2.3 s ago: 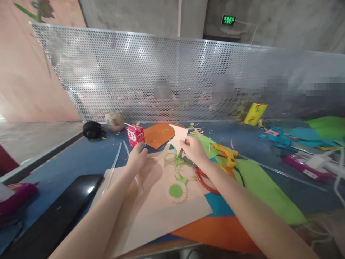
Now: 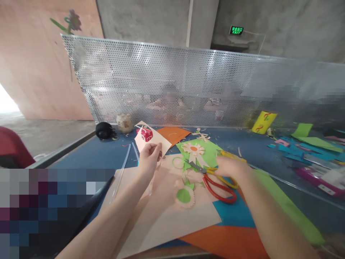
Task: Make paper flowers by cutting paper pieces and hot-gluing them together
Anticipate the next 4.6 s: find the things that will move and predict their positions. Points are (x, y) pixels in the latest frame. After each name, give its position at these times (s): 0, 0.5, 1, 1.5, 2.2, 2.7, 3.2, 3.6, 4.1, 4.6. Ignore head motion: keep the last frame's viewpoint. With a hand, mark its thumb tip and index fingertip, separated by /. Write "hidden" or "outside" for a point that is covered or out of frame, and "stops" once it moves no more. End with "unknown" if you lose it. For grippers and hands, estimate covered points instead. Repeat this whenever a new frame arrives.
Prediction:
red and yellow scissors: (212, 178) (207, 174) (203, 154) (196, 157) (186, 165) stops
peach felt piece with round holes: (153, 141) (154, 141) (152, 141) (151, 139) (143, 141) (146, 139) (148, 139) (147, 140) (148, 140) (151, 141)
right hand: (218, 175)/(217, 169) (211, 179)/(211, 175) (202, 158)/(206, 151) (194, 158)/(198, 160) (188, 170)/(192, 165) (187, 171)/(193, 169) stops

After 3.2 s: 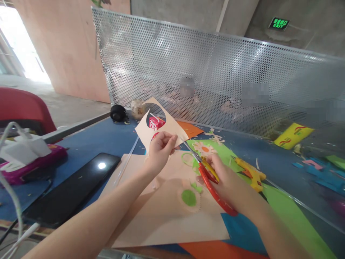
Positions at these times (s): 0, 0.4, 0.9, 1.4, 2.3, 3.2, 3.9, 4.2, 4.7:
red and yellow scissors: (204, 168) (204, 167) (203, 167) (204, 166) (205, 167) (202, 168) (202, 166) (206, 169) (206, 157)
peach felt piece with round holes: (161, 127) (160, 128) (162, 129) (164, 131) (170, 134) (170, 137) (172, 138) (173, 148) (190, 152)
left hand: (177, 136)/(173, 141) (178, 136)/(173, 141) (177, 136)/(173, 143) (179, 137)/(175, 144) (182, 141)/(177, 149) (179, 137)/(176, 153) (183, 142)/(180, 158) (177, 141)/(171, 152) (193, 175)/(184, 180)
right hand: (198, 174)/(206, 170) (199, 173)/(205, 170) (198, 173)/(205, 170) (198, 174)/(205, 170) (199, 175)/(209, 170) (197, 174)/(205, 172) (199, 175)/(206, 172) (202, 173)/(208, 174) (197, 161)/(207, 156)

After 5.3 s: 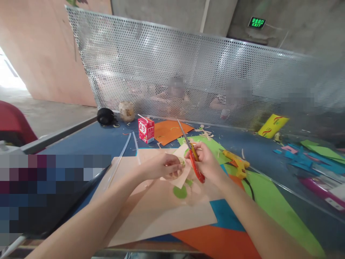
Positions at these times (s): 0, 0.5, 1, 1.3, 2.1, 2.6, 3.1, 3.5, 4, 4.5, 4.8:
red and yellow scissors: (192, 155) (199, 151) (196, 151) (203, 146) (196, 158) stops
peach felt piece with round holes: (182, 164) (181, 167) (175, 158) (187, 170) stops
peach felt strip: hidden hidden (163, 138) (164, 128) (171, 131) (169, 132) (171, 138) (170, 138) (167, 143) (166, 144) (163, 147)
left hand: (180, 164)/(178, 172) (166, 155)/(157, 148) (165, 147)/(166, 145) (165, 137)/(163, 129) (166, 136)/(159, 127) (167, 137)/(158, 131) (170, 140)/(163, 134) (169, 140)/(163, 135) stops
right hand: (186, 160)/(196, 150) (193, 160)/(197, 148) (192, 154)/(199, 148) (194, 150)/(202, 145) (191, 163)/(199, 158) (189, 164)/(196, 160) stops

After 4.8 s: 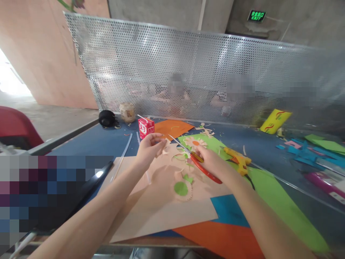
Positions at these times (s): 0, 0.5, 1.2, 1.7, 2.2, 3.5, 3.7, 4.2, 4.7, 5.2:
red and yellow scissors: (195, 158) (199, 149) (201, 147) (201, 146) (194, 155) (220, 137) (223, 138) (191, 159) (194, 155) (204, 144)
small curved peach felt scrap: hidden (172, 147) hidden hidden (132, 154) stops
thin green felt ring: (179, 157) (179, 157) (179, 157) (179, 157) hidden (165, 144) (166, 144) (167, 154) (164, 151) (164, 151)
left hand: (168, 140)/(163, 137) (166, 148)/(169, 140) (161, 152)/(164, 147) (145, 148)/(152, 141) (178, 160)/(182, 147) (162, 144)/(161, 133) (165, 149)/(159, 134) (166, 160)/(167, 141) (167, 158)/(169, 149) (179, 152)/(181, 142)
right hand: (189, 160)/(198, 159) (192, 150)/(199, 150) (193, 147)/(201, 147) (192, 147)/(201, 147) (187, 158)/(194, 154) (210, 132)/(220, 136) (214, 130)/(222, 136) (186, 161)/(193, 158) (187, 155)/(196, 153) (194, 144)/(203, 143)

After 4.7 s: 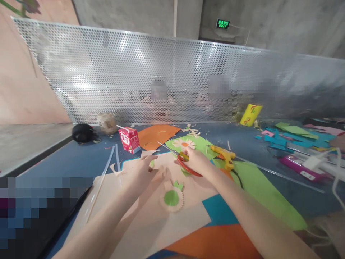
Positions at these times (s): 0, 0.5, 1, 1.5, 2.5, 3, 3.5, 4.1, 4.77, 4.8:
red and yellow scissors: (182, 159) (189, 148) (186, 154) (196, 155) (195, 148) (188, 154) (180, 165) (177, 169) stops
peach felt strip: hidden hidden (171, 158) (171, 159) (170, 160) (162, 160) (138, 140) (132, 138) (142, 142) (142, 142)
left hand: (154, 168)/(156, 158) (164, 161)/(165, 150) (163, 169)/(175, 158) (169, 182)/(183, 169) (172, 164)/(171, 156) (174, 164)/(172, 168) (144, 147)/(143, 149) (143, 145)/(139, 147) (150, 149)/(147, 152) (150, 150)/(147, 152)
right hand: (176, 161)/(184, 157) (179, 150)/(188, 147) (176, 164)/(186, 153) (177, 169)/(185, 159) (179, 154)/(189, 150) (173, 161)/(181, 156) (171, 172)/(179, 166) (169, 174)/(177, 173) stops

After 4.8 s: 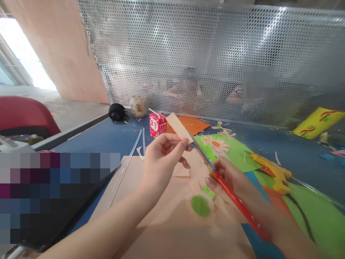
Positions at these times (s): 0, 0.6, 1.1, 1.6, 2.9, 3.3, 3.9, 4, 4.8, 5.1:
peach felt strip: (180, 129) (179, 129) (178, 130) (181, 133) (183, 136) (182, 136) (187, 140) (186, 140) (189, 142) (189, 143)
right hand: (203, 178)/(213, 180) (202, 180)/(214, 180) (201, 178)/(215, 181) (202, 179)/(216, 180) (203, 180)/(219, 179) (208, 167)/(226, 170) (201, 171)/(214, 170) (201, 173)/(214, 171) (201, 174)/(215, 174) (202, 174)/(216, 174)

